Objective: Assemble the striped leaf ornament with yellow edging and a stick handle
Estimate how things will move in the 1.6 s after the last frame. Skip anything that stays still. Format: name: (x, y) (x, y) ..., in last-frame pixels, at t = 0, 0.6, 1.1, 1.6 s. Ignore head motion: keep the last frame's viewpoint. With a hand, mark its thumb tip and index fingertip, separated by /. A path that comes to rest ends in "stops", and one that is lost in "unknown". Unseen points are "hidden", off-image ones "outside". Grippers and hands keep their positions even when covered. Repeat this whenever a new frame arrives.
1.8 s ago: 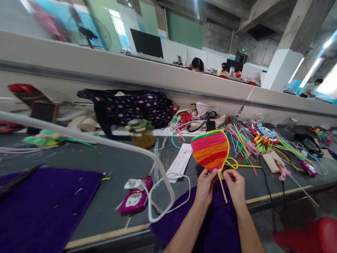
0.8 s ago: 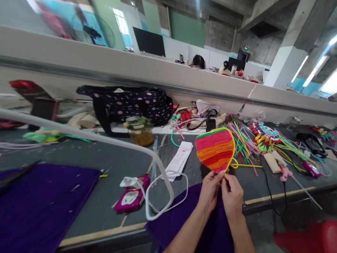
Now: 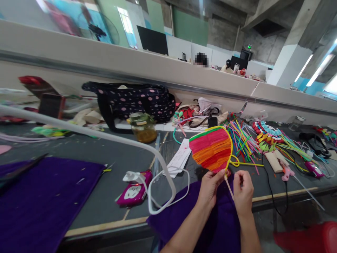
left hand: (226, 170)/(224, 169) (223, 171)/(220, 169) (218, 171)/(216, 168) (215, 170)/(214, 168)
right hand: (238, 175)/(235, 179) (258, 175)/(255, 175) (255, 170)/(253, 174) (243, 149)/(245, 153)

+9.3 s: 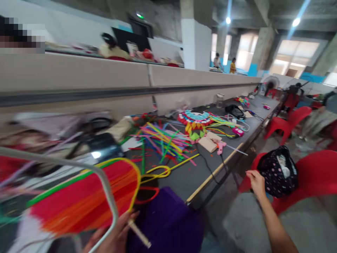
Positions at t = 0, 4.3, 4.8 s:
right hand: (250, 172)/(248, 174) (173, 219)/(171, 220) unknown

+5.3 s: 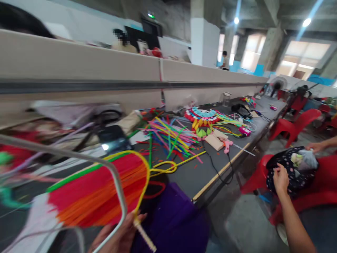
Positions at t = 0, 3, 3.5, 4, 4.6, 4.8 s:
striped leaf ornament with yellow edging and stick handle: (103, 191) hidden hidden (105, 194) (103, 198) (102, 199)
black polka-dot bag: (291, 171) hidden hidden (271, 175) stops
bunch of long green, yellow and pastel pipe cleaners: (227, 120) (222, 98) (208, 110) (216, 115) stops
right hand: (273, 169)/(275, 165) (230, 104)/(231, 102) (214, 117)/(213, 111) (201, 155)/(200, 158) (175, 202)/(177, 194) (168, 206)/(170, 214)

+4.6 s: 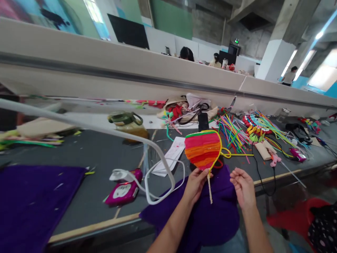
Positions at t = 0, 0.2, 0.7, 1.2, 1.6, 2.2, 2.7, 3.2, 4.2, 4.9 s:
right hand: (235, 175)/(236, 171) (229, 176)/(228, 182) (211, 176)/(209, 177) (212, 177)/(208, 176) (210, 178)/(207, 174) (209, 182)/(206, 174) (213, 181)/(209, 179) (211, 182)/(207, 180) (225, 175)/(223, 186) (233, 176)/(236, 189)

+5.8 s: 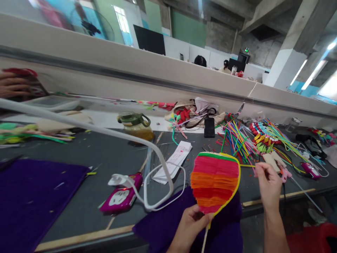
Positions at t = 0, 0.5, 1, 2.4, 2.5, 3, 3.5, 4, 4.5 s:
striped leaf ornament with yellow edging and stick handle: (215, 183) (217, 192) (220, 198) (213, 175) (214, 174) (209, 172) (206, 169) (206, 167) (209, 167)
left hand: (217, 215)/(216, 210) (214, 228)/(214, 223) (217, 240)/(216, 233) (216, 206)/(216, 202) (215, 206)/(217, 201) (216, 202)/(218, 199) (217, 195)/(217, 194) (218, 193)/(218, 192) (219, 198)/(219, 192)
right hand: (258, 167)/(255, 168) (241, 166)/(238, 168) (235, 168)/(233, 170) (218, 203)/(220, 211) (218, 202)/(220, 211) (220, 199)/(221, 202) (218, 205)/(218, 200) (221, 205)/(219, 198) (220, 207)/(217, 202)

